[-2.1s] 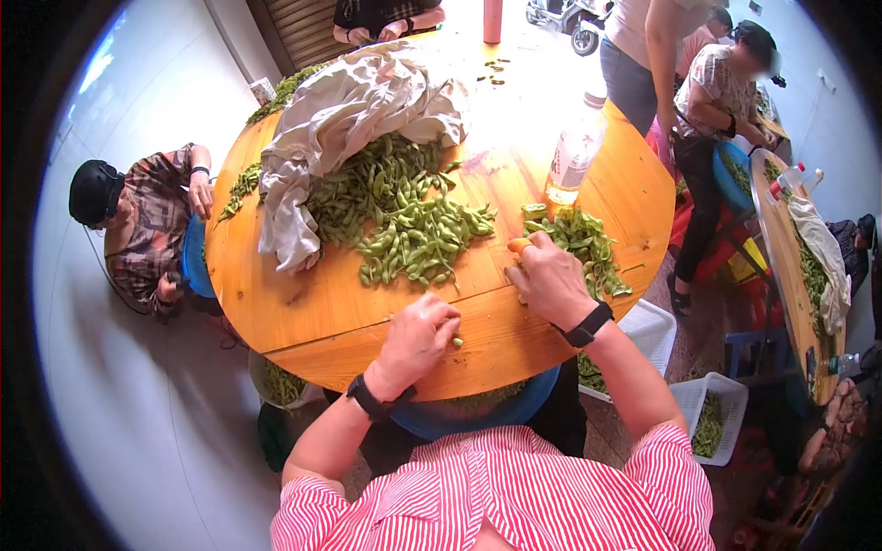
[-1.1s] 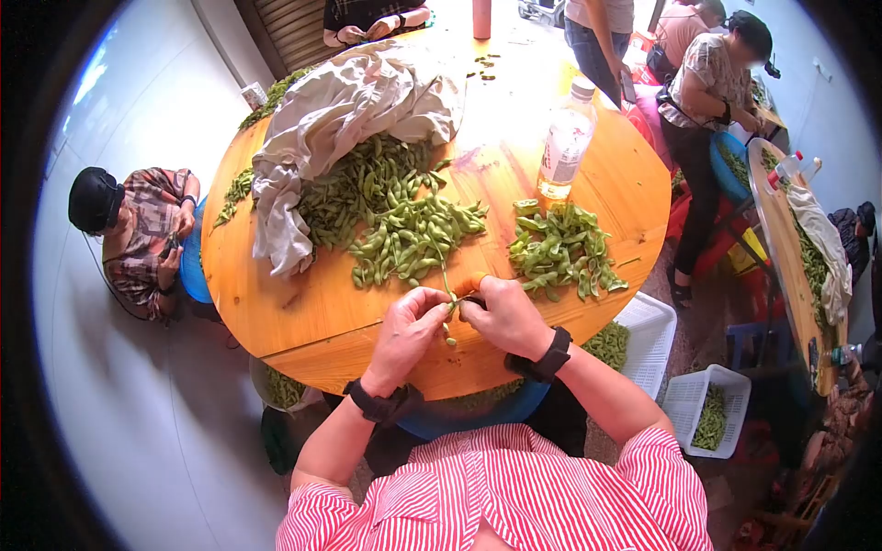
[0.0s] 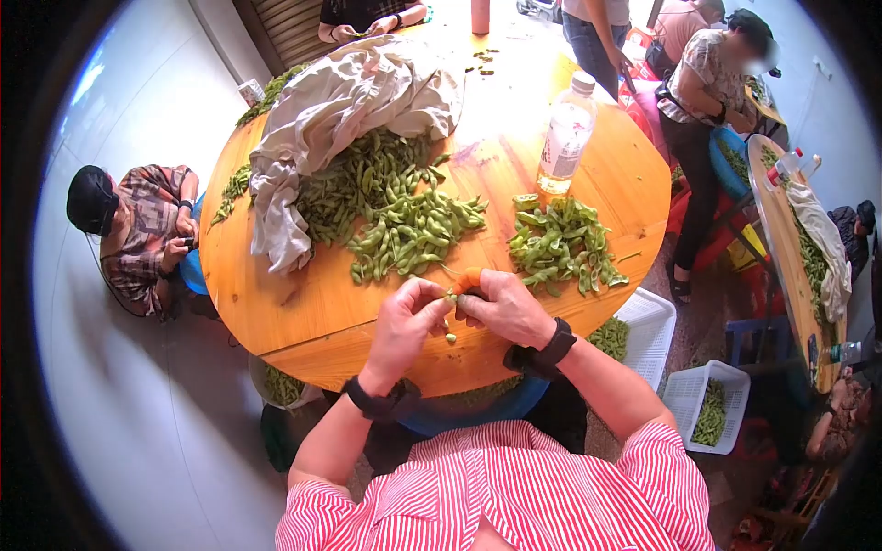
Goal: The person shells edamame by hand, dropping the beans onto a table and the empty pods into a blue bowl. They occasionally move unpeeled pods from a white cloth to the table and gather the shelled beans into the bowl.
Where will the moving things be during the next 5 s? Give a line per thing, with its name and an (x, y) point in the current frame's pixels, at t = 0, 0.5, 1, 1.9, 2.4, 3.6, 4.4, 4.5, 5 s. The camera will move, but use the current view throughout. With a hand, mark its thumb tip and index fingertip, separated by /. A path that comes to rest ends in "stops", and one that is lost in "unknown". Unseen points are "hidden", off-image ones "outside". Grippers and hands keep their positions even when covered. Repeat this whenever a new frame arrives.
small black-handled knife: (471, 293) (469, 295) (469, 296) (471, 300) (468, 302) (491, 279) (474, 300) (474, 301) (468, 303)
left hand: (447, 299)/(448, 298) (448, 296)/(447, 299) (446, 293)/(440, 305) (450, 304)/(456, 305) (436, 310)/(442, 300) (418, 266)/(416, 259) (451, 307)/(449, 304) (453, 308)/(451, 305) (445, 311)/(441, 308)
right hand: (461, 299)/(455, 297) (461, 299)/(458, 295) (460, 298)/(458, 295) (456, 309)/(453, 310) (460, 304)/(462, 300) (498, 281)/(492, 278) (468, 305)/(465, 312) (468, 305)/(465, 308) (462, 303)/(467, 299)

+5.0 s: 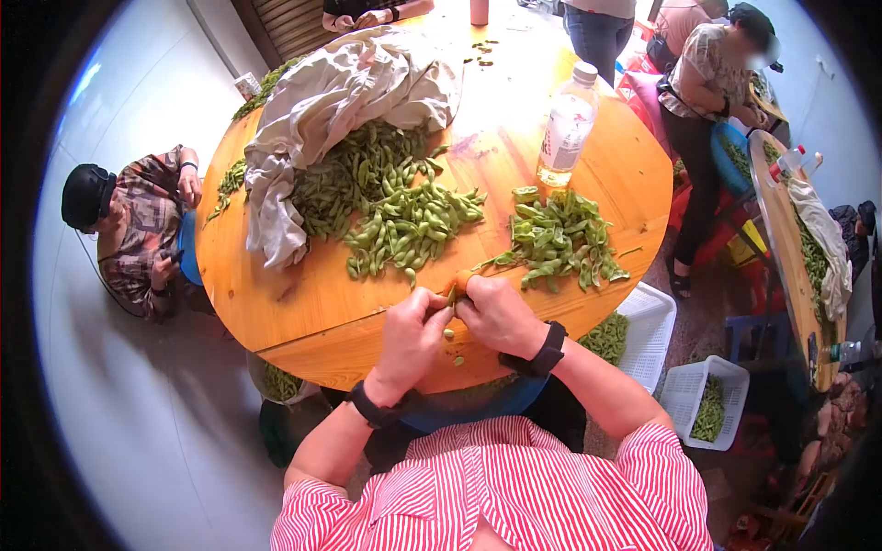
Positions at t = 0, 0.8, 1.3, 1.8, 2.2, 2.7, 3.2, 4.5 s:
small black-handled knife: (466, 299) (472, 301) (472, 299) (477, 293) (484, 326) (477, 326) (513, 250) (465, 300)
left hand: (443, 307)/(439, 304) (451, 315)/(446, 310) (444, 302)/(448, 311) (447, 302)/(447, 301) (449, 302)/(447, 295) (444, 295)/(446, 295) (451, 327)/(455, 316) (441, 306)/(439, 302)
right hand: (461, 298)/(465, 294) (462, 308)/(457, 308) (461, 307)/(456, 317) (458, 295)/(465, 302) (457, 294)/(459, 312) (456, 285)/(452, 301) (506, 248)/(511, 245) (459, 302)/(459, 295)

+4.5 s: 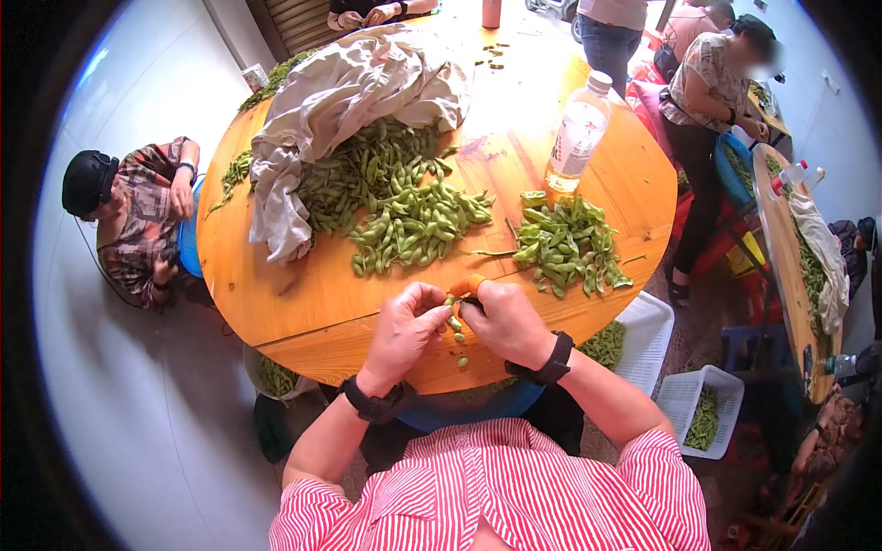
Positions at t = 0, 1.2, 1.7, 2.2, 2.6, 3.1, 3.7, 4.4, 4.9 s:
small black-handled knife: (471, 302) (473, 301) (471, 300) (474, 296) (470, 296) (478, 292) (471, 289) (485, 273) (494, 262)
left hand: (448, 306)/(446, 302) (452, 305)/(444, 301) (443, 296)/(449, 306) (452, 301)/(445, 298) (447, 291)/(443, 302) (444, 280)/(448, 301) (441, 280)/(452, 306) (453, 306)/(449, 297) (416, 246)/(406, 242)
right hand: (466, 303)/(465, 296) (464, 304)/(462, 299) (465, 308)/(461, 298) (464, 302)/(463, 299) (461, 299)/(465, 299) (458, 295)/(462, 291) (455, 297)/(459, 284) (513, 238)/(512, 235) (491, 266)/(486, 256)

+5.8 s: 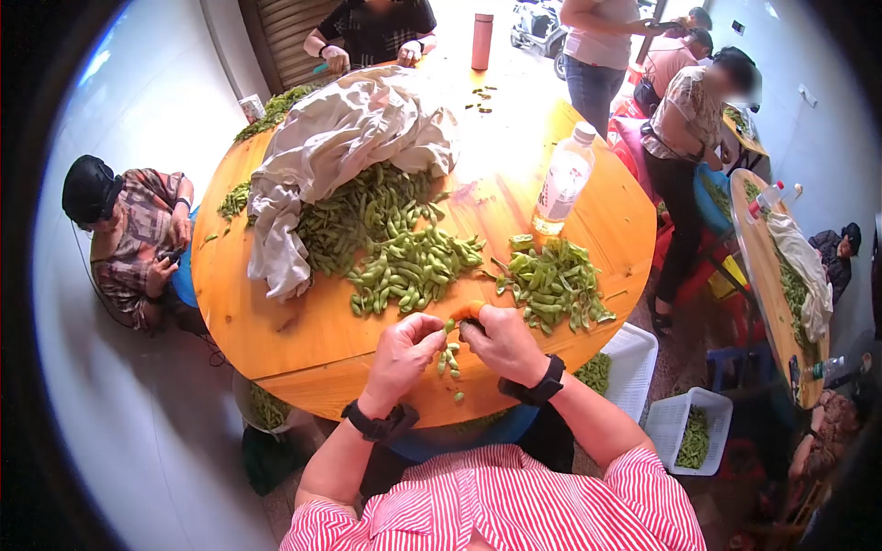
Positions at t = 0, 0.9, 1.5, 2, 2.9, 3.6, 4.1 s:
small black-handled knife: (470, 324) (474, 324) (468, 326) (459, 327) (475, 326) (487, 327) (504, 312)
green edamame pod: (449, 326) (456, 326) (448, 327) (447, 329) (455, 334) (460, 343) (469, 328)
left hand: (444, 331)/(445, 328) (449, 330)/(450, 329) (439, 321)/(444, 330) (442, 321)/(444, 339) (449, 339)/(447, 331) (455, 353)/(454, 340) (449, 342)/(448, 342)
right hand: (465, 325)/(461, 316) (467, 326)/(460, 326) (459, 328)/(456, 329) (450, 331)/(460, 321) (455, 330)/(461, 333) (475, 333)/(478, 324) (493, 317)/(493, 313)

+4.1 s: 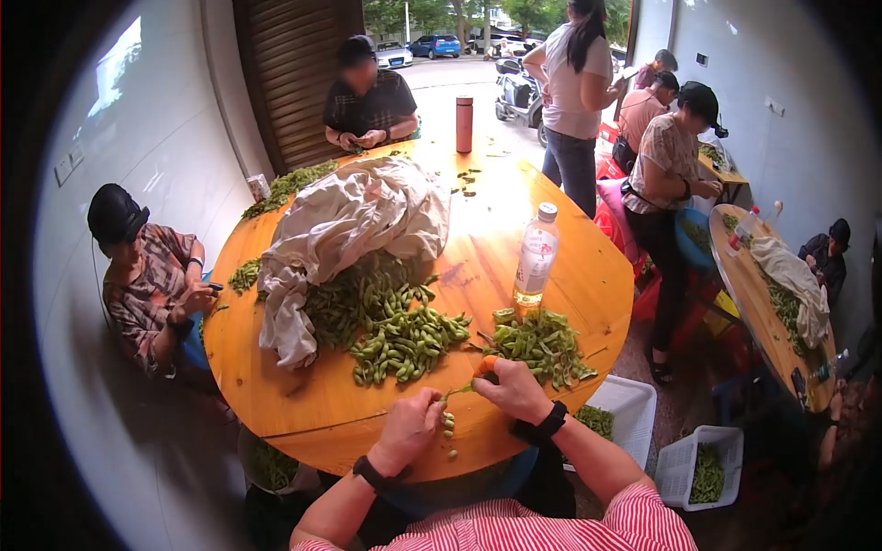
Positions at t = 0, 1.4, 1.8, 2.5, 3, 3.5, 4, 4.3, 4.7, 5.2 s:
small black-handled knife: (488, 376) (457, 399) (464, 397) (463, 400) (465, 393) (464, 390) (466, 390) (477, 418) stops
right hand: (478, 381)/(479, 378) (456, 404)/(464, 401) (454, 403)/(454, 402) (453, 402)/(451, 400) (454, 400)/(456, 402) (451, 398)/(460, 402) (454, 396)/(456, 395) (454, 396)/(453, 393) stops

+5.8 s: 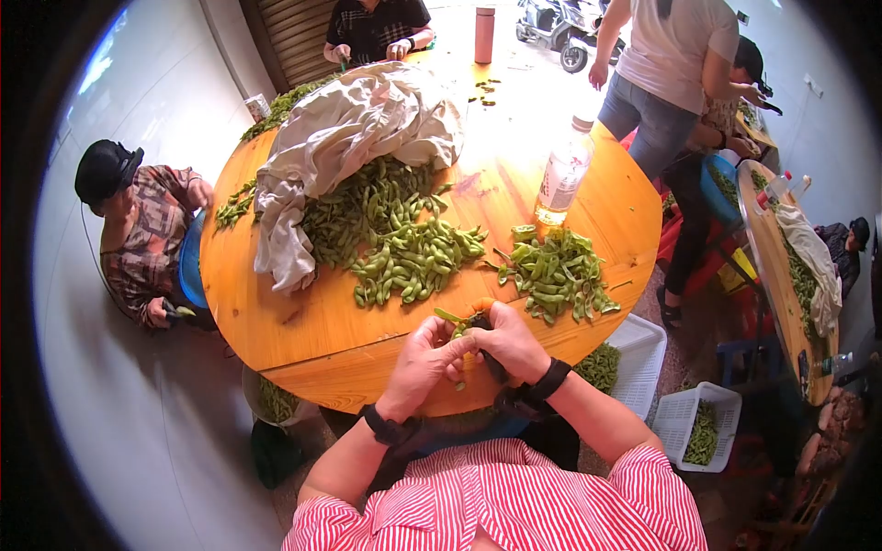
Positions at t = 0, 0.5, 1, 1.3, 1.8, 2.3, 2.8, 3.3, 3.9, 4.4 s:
small black-handled knife: (489, 355) (481, 328) (486, 330) (484, 330) (481, 335) (476, 310) (471, 285) (466, 259) (453, 275) (451, 279)
left hand: (464, 334)/(462, 337) (462, 329)/(467, 332) (440, 335)/(450, 334) (451, 342)/(454, 337) (445, 342)/(451, 337) (459, 349)/(464, 337) (417, 283)/(420, 282) (412, 296)/(400, 288) (413, 279)/(415, 278) (422, 284)/(427, 281)
right hand: (462, 334)/(461, 319) (468, 336)/(466, 325) (473, 335)/(472, 324) (471, 333)/(469, 322) (471, 338)/(470, 325) (541, 269)/(545, 268) (513, 277)/(514, 279) (455, 254)/(448, 246) (442, 278)/(433, 268) (440, 277)/(435, 275)

